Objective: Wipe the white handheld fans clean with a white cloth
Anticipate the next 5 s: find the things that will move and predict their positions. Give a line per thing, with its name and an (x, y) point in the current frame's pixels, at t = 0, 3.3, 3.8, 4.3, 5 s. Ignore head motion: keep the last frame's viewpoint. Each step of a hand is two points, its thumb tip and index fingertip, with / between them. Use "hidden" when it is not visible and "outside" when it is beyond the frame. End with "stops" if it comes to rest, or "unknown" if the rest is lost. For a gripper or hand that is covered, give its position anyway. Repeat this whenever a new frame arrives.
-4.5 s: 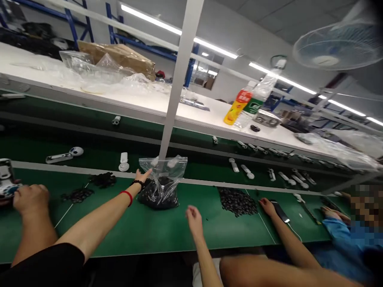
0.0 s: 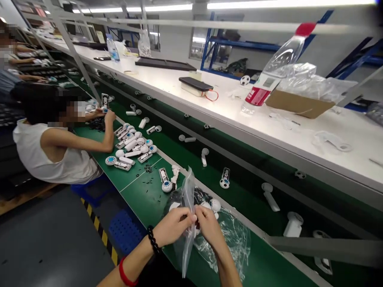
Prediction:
clear plastic bag of black parts: (188, 227) (158, 195) (159, 199) (158, 200) (156, 194)
left hand: (197, 214)/(188, 224) (139, 158)/(142, 166) (148, 165)/(147, 170) (151, 158)/(151, 161) (152, 151)/(151, 157)
right hand: (194, 202)/(195, 218) (169, 209)/(171, 208) (168, 211)/(171, 209) (179, 209)/(180, 210) (182, 208)/(179, 207)

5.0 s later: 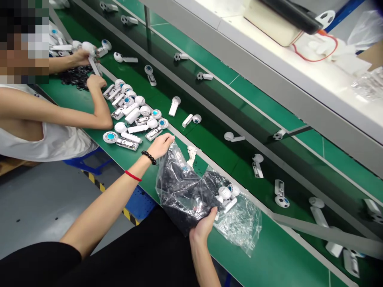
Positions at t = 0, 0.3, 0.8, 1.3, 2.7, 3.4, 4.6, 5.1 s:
clear plastic bag of black parts: (184, 191) (184, 192) (182, 188) (185, 190) (194, 195) (195, 205) outside (307, 263)
left hand: (176, 137)/(172, 143) (174, 136)/(171, 143) (174, 132)/(170, 138) (178, 134)/(174, 139) (201, 149)/(195, 154) (239, 256)/(231, 251) (221, 232)/(222, 224) unknown
right hand: (215, 206)/(206, 199) (216, 207)/(206, 200) (216, 204)/(203, 196) (220, 208)/(208, 199) (215, 208)/(209, 204) (212, 203)/(210, 190) outside outside/(371, 281)

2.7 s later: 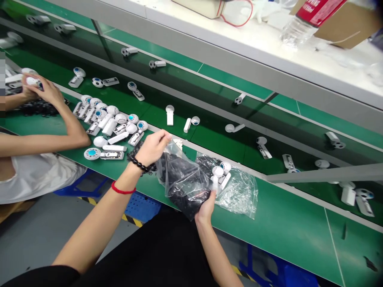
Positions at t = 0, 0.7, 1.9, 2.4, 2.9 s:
clear plastic bag of black parts: (184, 182) (186, 190) (373, 252) (301, 208) (309, 193)
left hand: (171, 135)/(169, 142) (230, 218)/(224, 216) (216, 205)/(217, 199) unknown
right hand: (209, 188)/(204, 186) (199, 182)/(198, 172) outside (356, 206)/(351, 203) (260, 193)/(256, 188)

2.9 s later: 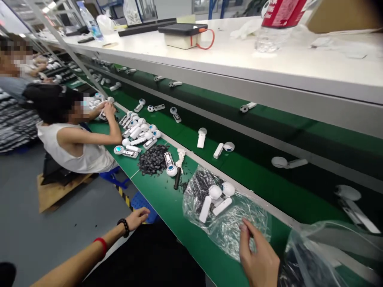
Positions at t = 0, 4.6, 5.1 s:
white handheld fan with blue center: (171, 165) (171, 165) (162, 171)
right hand: (241, 229)/(239, 220) (169, 174)/(177, 168) unknown

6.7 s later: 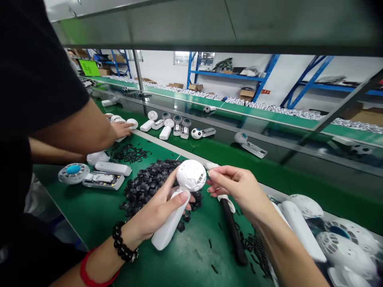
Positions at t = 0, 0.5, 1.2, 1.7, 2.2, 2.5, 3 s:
white handheld fan with blue center: (181, 199) (185, 207) (189, 208) (183, 190) (187, 192) (181, 194) (170, 192)
black pentagon plastic piece: (208, 173) (206, 188) (210, 177) (192, 182) (181, 180) (175, 179) (167, 177)
left hand: (192, 190)/(187, 174) (203, 195)/(191, 169) (208, 201)/(199, 175) (198, 185)/(195, 167) (195, 194)/(198, 180) (189, 195)/(192, 184) (178, 173)/(179, 163)
right hand: (206, 171)/(207, 175) (206, 184)/(204, 185) (208, 173)/(206, 172) (192, 179)/(200, 179) (176, 200)/(181, 173) (164, 208)/(171, 176) (226, 186)/(226, 186)

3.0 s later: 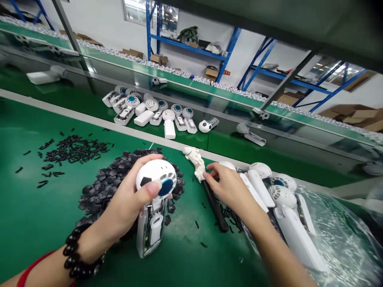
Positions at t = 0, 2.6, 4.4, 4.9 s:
white handheld fan with blue center: (154, 201) (137, 230) (156, 214) (153, 217)
black-handled tool wrapped in white cloth: (205, 183) (205, 183) hidden (241, 194)
black pentagon plastic piece: (145, 183) hidden (155, 187) (152, 184)
black pentagon plastic piece: hidden (141, 213) (173, 182) (169, 182)
left hand: (163, 178)/(157, 159) (140, 193)/(151, 188) (179, 204)/(171, 179) (174, 196)/(169, 183)
right hand: (209, 172)/(208, 171) (128, 250)/(142, 188) unknown

